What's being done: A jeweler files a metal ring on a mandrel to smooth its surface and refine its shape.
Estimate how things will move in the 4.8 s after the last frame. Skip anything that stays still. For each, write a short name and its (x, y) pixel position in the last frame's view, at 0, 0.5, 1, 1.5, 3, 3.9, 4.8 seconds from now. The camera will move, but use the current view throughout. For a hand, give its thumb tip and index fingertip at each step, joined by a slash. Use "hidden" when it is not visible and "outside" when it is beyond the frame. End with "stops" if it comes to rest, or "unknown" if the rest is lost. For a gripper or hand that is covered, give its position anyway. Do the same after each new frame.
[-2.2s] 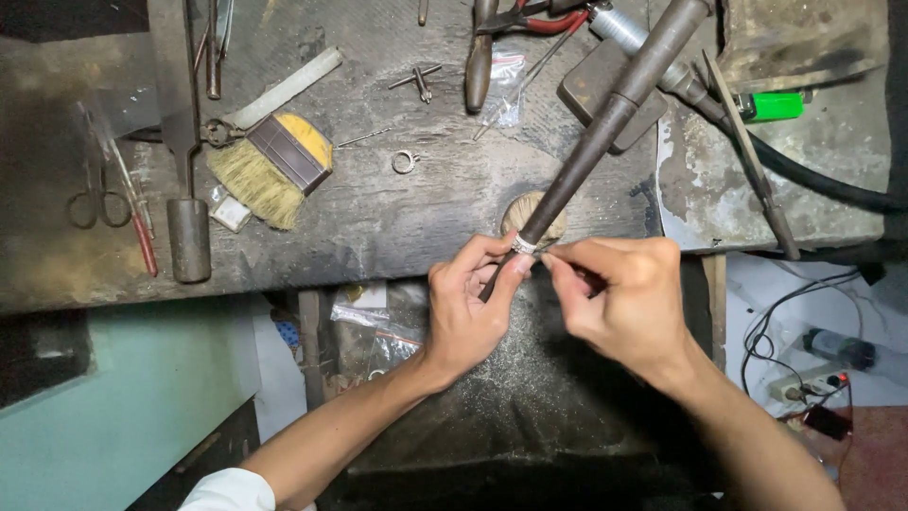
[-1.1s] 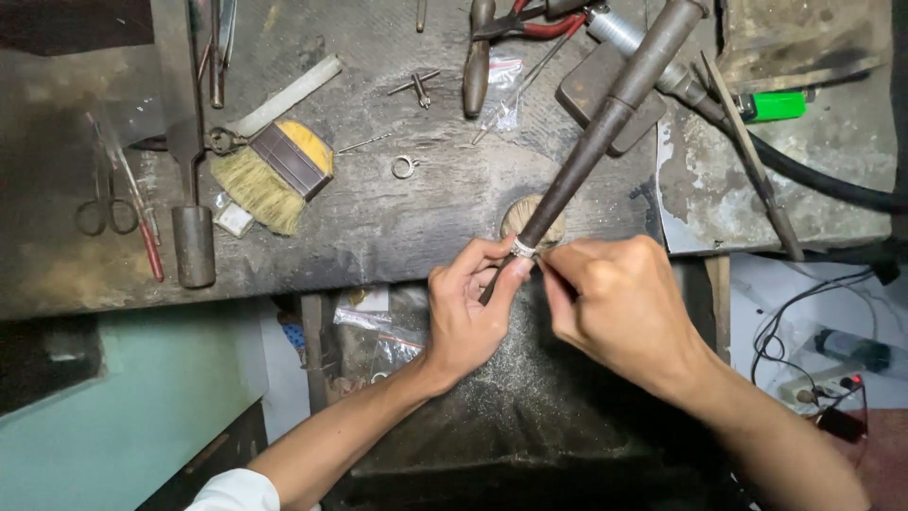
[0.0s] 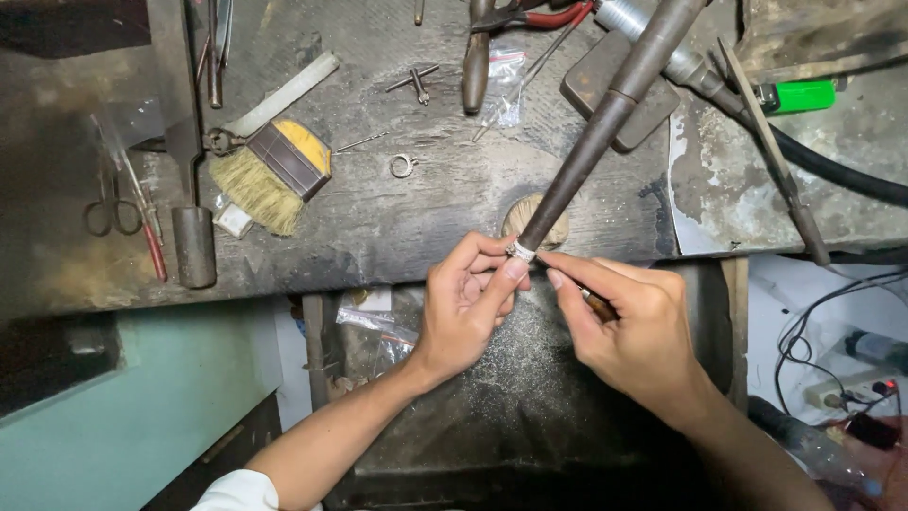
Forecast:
small wooden-handled file: (589, 295) (586, 290) (586, 289) (585, 286) (560, 296) (572, 288) (592, 296)
right hand: (558, 277)/(536, 269) (553, 273)/(537, 266) (551, 272)/(538, 268) (551, 271)/(540, 270) (547, 275)/(535, 277) (550, 275)/(545, 277) (554, 294)/(559, 255)

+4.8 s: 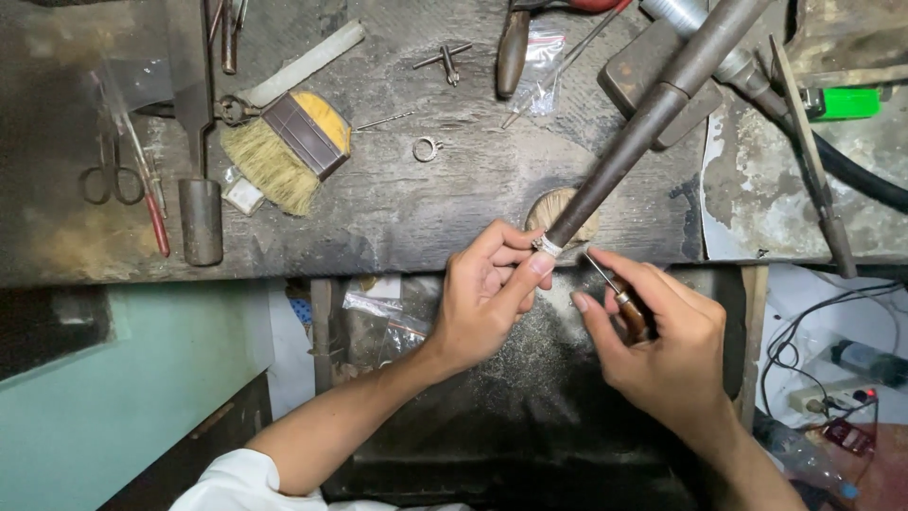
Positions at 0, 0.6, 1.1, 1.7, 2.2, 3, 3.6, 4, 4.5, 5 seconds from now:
small wooden-handled file: (623, 297) (605, 302) (606, 303) (605, 303) (607, 302) (610, 295) (610, 296) (615, 284) (614, 293) (615, 281)
right hand: (581, 293)/(590, 252) (579, 282)/(568, 251) (580, 276)/(566, 251) (580, 275)/(567, 252) (582, 275)/(565, 255) (578, 270)/(573, 265) (582, 271)/(567, 276) stops

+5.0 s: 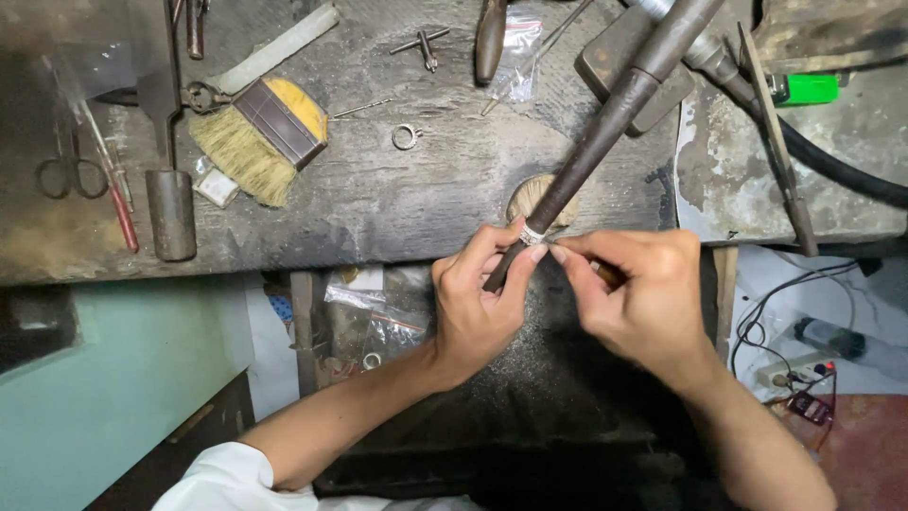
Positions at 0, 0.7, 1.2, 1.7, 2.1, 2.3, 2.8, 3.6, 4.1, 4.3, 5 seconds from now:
small wooden-handled file: (596, 265) (595, 262) (588, 280) (588, 276) (600, 277) (599, 282) (605, 281) (591, 287) stops
left hand: (537, 248)/(526, 245) (537, 247)/(526, 244) (537, 248)/(526, 245) (538, 247)/(527, 243) (537, 251)/(529, 236) (535, 250)/(528, 234) (535, 252)/(526, 240) (539, 252)/(523, 224) stops
right hand: (562, 256)/(551, 262) (563, 254)/(555, 258) (560, 257)/(553, 263) (565, 254)/(556, 266) (567, 267)/(560, 256) (571, 272)/(561, 248) (570, 278)/(568, 238) (562, 261)/(550, 240) stops

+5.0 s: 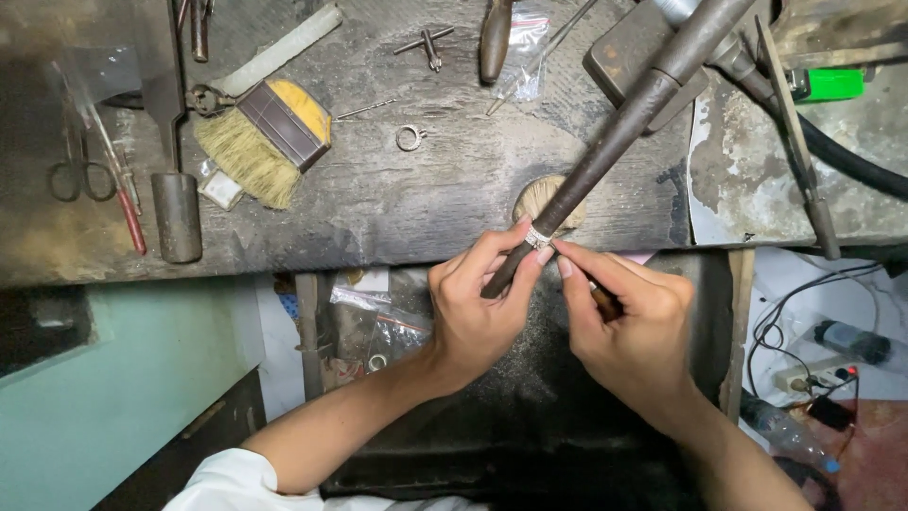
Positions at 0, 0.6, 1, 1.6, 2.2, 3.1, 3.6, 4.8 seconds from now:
small wooden-handled file: (596, 288) (597, 280) (594, 292) (598, 282) (600, 284) (596, 290) (590, 293) (615, 280)
right hand: (567, 263)/(555, 245) (569, 256)/(559, 267) (568, 257)/(557, 267) (565, 255)/(557, 265) (568, 258)/(556, 267) (565, 257)/(553, 267) (562, 262)/(557, 265) (584, 266)/(579, 253)

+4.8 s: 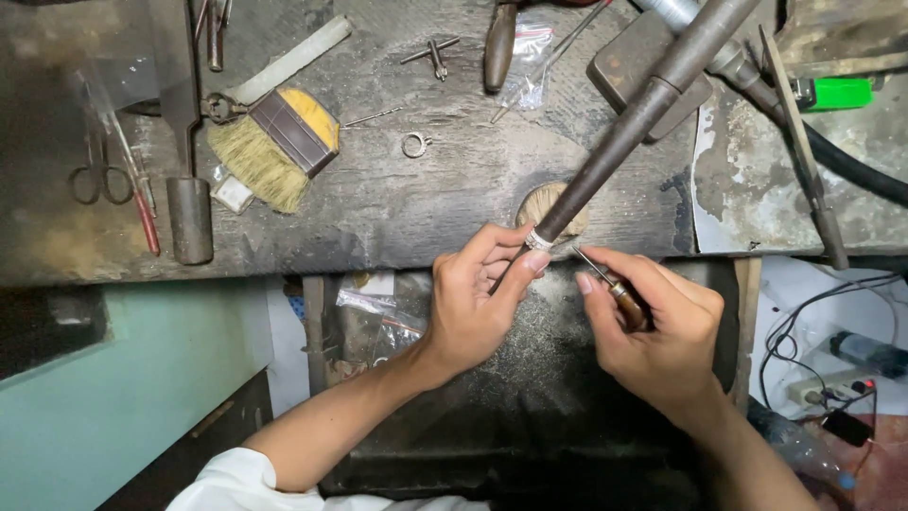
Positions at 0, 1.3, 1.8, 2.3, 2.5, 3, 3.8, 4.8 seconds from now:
small wooden-handled file: (616, 287) (600, 293) (601, 294) (602, 292) (602, 293) (601, 295) (602, 295) (591, 295)
right hand: (585, 272)/(580, 260) (572, 274)/(557, 258) (571, 266)/(553, 255) (570, 263)/(553, 254) (569, 262)/(552, 253) (569, 267)/(553, 250) (569, 264)/(555, 244) (567, 264)/(557, 264)

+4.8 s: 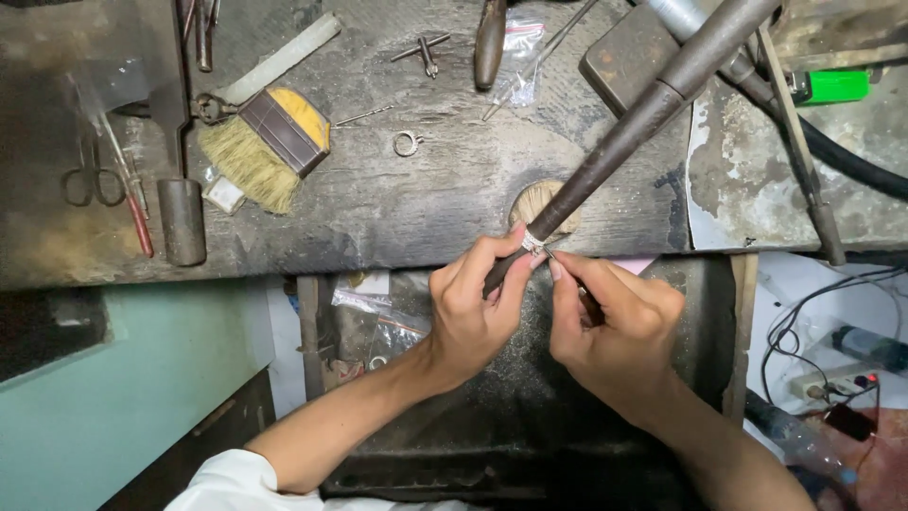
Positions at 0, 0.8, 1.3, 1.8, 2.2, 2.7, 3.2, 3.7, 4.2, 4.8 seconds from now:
small wooden-handled file: (583, 292) (592, 289) (586, 300) (595, 290) (594, 292) (599, 287) (578, 306) (625, 295) (613, 285) (590, 291)
right hand: (559, 262)/(548, 261) (562, 262)/(549, 264) (563, 262)/(549, 267) (564, 260)/(553, 269) (563, 259)/(552, 266) (565, 263)/(553, 268) (562, 266)/(553, 268) (594, 268)/(579, 269) (586, 259)/(573, 250) (565, 268)/(547, 257)

